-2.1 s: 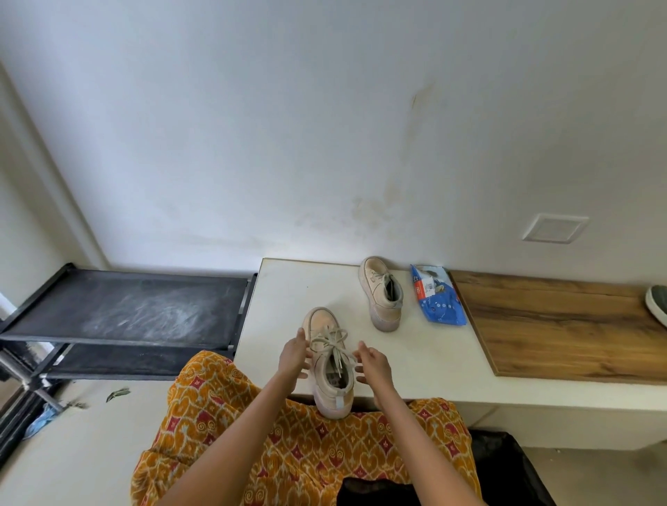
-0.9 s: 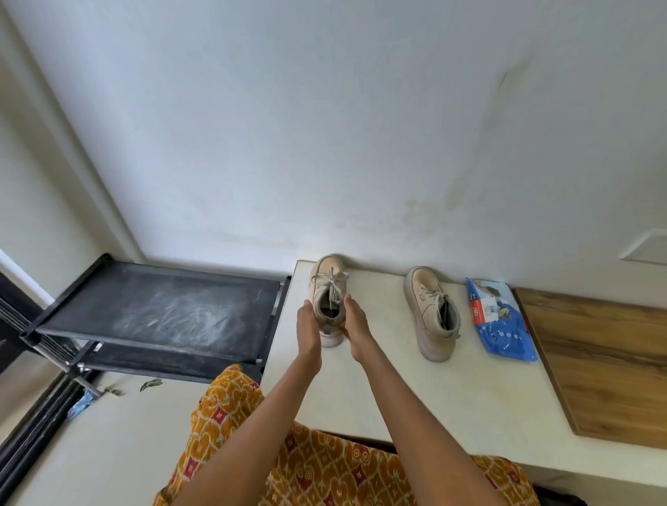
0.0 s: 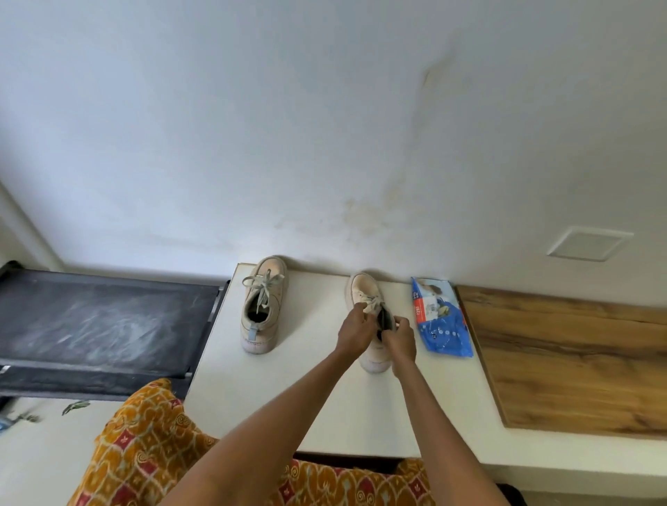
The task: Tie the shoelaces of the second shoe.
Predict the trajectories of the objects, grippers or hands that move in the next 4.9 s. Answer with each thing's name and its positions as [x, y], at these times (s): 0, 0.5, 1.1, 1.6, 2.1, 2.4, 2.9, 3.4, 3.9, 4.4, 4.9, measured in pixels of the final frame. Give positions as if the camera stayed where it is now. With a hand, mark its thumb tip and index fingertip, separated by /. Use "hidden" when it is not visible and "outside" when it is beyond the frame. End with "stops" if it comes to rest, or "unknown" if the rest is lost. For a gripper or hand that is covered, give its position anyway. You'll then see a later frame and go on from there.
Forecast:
beige lace-up sneaker: [371, 321] [315, 382] [305, 395] [305, 395] [305, 398] [305, 397] [309, 390] [307, 392] stops
left hand: [373, 310]/[370, 305] [320, 362]/[313, 364] [308, 374]/[308, 383] [310, 374]/[305, 384] [302, 377]/[304, 376] [278, 324]/[280, 325] [289, 372]/[295, 365] [301, 375]/[298, 373] [302, 378]/[297, 377] [310, 384]/[309, 371] [292, 382]/[289, 385]
right hand: [383, 332]/[390, 321] [328, 398]/[334, 386] [310, 381]/[319, 375] [311, 378]/[321, 372] [316, 363]/[310, 375] [392, 323]/[390, 344] [367, 379]/[375, 370] [321, 377]/[334, 376] [340, 376]/[351, 378] [313, 370]/[307, 378] [323, 370]/[312, 381]

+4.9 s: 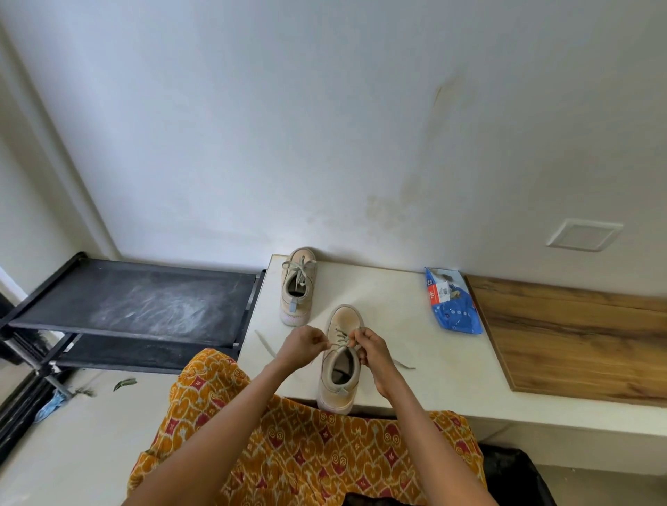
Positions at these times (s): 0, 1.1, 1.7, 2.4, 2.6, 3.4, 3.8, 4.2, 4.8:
left hand: [330, 345]/[326, 347] [338, 343]/[341, 329] [342, 324]/[345, 333] [308, 305]/[316, 313] [324, 330]/[314, 332] [350, 342]/[339, 344] [332, 343]/[344, 346] [344, 349]/[344, 348] [338, 343]/[341, 347]
right hand: [356, 332]/[347, 340] [343, 338]/[338, 345] [353, 339]/[352, 337] [409, 331]/[404, 330] [410, 339]/[409, 330] [351, 341]/[357, 344] [368, 336]/[369, 334] [359, 344]/[360, 350] [373, 336]/[369, 351]

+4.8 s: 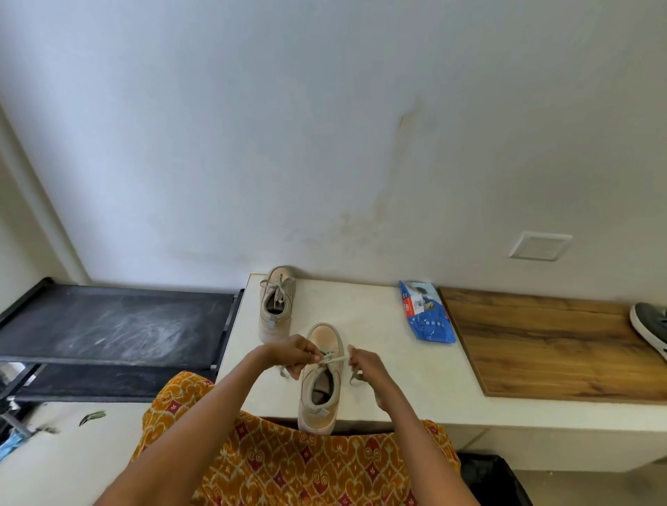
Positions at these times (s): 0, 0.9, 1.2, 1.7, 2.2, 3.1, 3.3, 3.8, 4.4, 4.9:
left hand: [316, 358]/[320, 361] [319, 357]/[319, 364] [321, 359]/[320, 364] [325, 362]/[318, 362] [320, 360]/[320, 356] [321, 361]/[323, 361] [322, 361]/[323, 361] [327, 364]/[325, 365] [332, 361]/[329, 363] [331, 360]/[331, 357]
right hand: [350, 348]/[347, 364] [327, 357]/[326, 359] [330, 360]/[330, 360] [330, 352]/[331, 354] [328, 357]/[318, 356] [347, 342]/[344, 345] [343, 342]/[346, 352] [343, 358]/[341, 352] [335, 363]/[339, 367] [336, 355]/[344, 344]

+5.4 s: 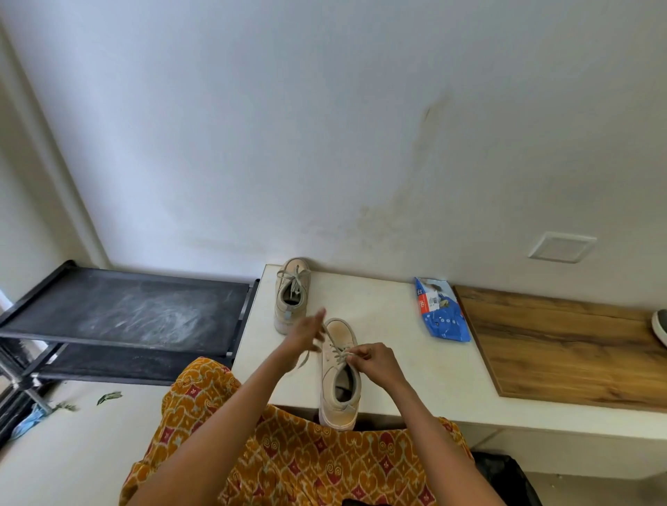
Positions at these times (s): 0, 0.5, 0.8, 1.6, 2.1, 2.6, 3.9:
left hand: [323, 309]/[327, 330] [336, 332]/[337, 341] [345, 356]/[342, 358] [341, 356]/[338, 362] [330, 347]/[336, 351] [336, 349]/[333, 335] [344, 370]/[338, 366]

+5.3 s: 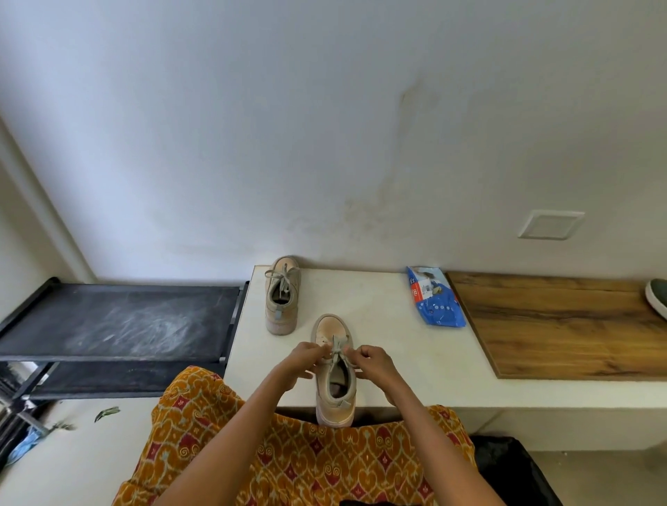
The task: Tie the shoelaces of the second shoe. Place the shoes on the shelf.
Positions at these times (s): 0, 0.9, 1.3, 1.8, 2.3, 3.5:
beige lace-up sneaker: [282, 294] [282, 294] [282, 294] [283, 288] [278, 288] [142, 314]
beige lace-up sneaker: [335, 370] [335, 369] [339, 326] [333, 306] [318, 299] [178, 315]
left hand: [330, 345]/[329, 359] [299, 329]/[305, 342] [304, 304]/[318, 310] [292, 318]/[271, 303] [272, 303]/[274, 306] [126, 339]/[129, 337]
right hand: [345, 348]/[355, 364] [368, 342]/[351, 355] [359, 310]/[362, 310] [323, 325]/[331, 320] [311, 321]/[319, 312] [164, 335]/[179, 328]

